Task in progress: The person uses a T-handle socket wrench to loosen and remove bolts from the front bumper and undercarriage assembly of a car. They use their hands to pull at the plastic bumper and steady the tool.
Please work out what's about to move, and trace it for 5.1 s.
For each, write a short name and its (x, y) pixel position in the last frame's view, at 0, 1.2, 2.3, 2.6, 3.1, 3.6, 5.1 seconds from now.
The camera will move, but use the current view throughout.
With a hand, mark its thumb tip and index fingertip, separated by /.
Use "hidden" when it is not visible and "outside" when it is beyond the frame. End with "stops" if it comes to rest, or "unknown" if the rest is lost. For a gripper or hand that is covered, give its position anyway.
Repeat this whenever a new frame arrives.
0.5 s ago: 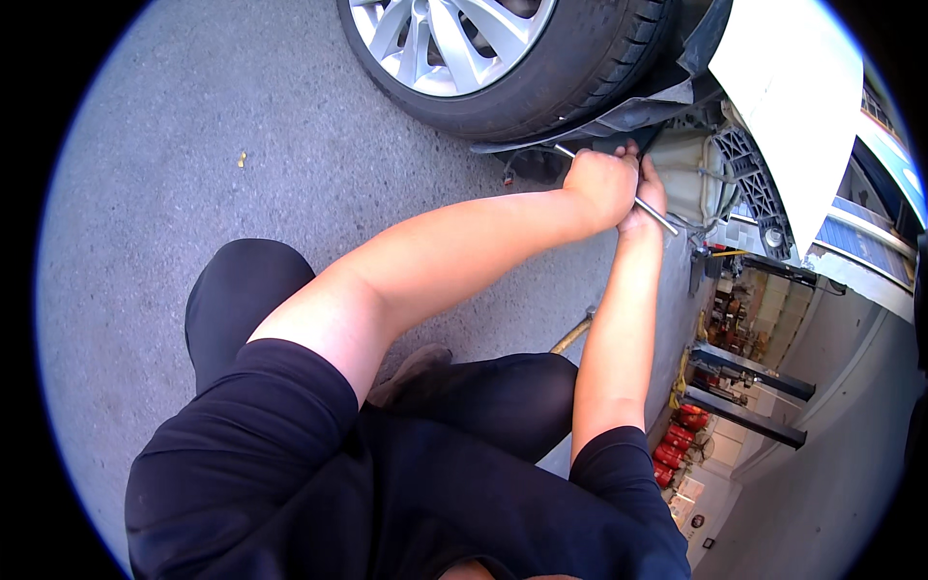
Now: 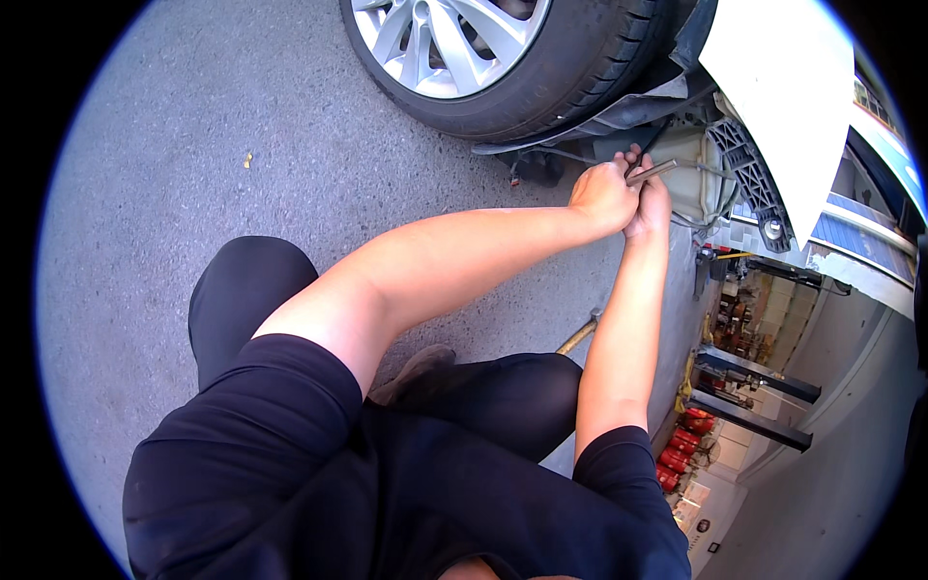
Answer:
metal T-handle socket wrench: (626, 181) (621, 183) (607, 186) (613, 184) (609, 186) (625, 174) (648, 183)
left hand: (637, 174)/(624, 171) (631, 174)/(620, 163) (615, 179)/(614, 161) (620, 175)/(620, 155) (620, 179)/(617, 161) (631, 168)/(624, 160) (631, 230)/(671, 196)
right hand: (647, 159)/(630, 150) (642, 150)/(628, 145) (637, 152)/(623, 144) (641, 151)/(628, 142) (640, 154)/(625, 143) (650, 153)/(628, 138) (667, 213)/(668, 203)

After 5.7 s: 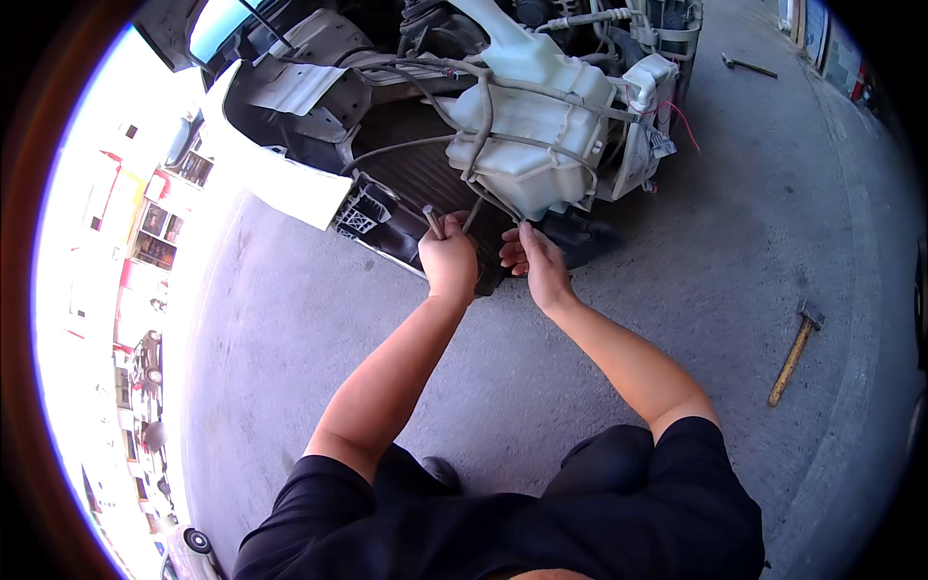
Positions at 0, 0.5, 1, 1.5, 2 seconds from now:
metal T-handle socket wrench: (441, 235) (464, 268) (477, 275) (475, 271) (467, 268)
left hand: (450, 223)/(464, 219) (455, 253)/(457, 252) (494, 258)/(477, 235) (499, 250)/(478, 223) (490, 240)/(472, 219)
right hand: (521, 227)/(499, 239) (474, 218)/(466, 233) (579, 242)/(564, 243) (618, 196)/(596, 206) (616, 145)/(612, 168)

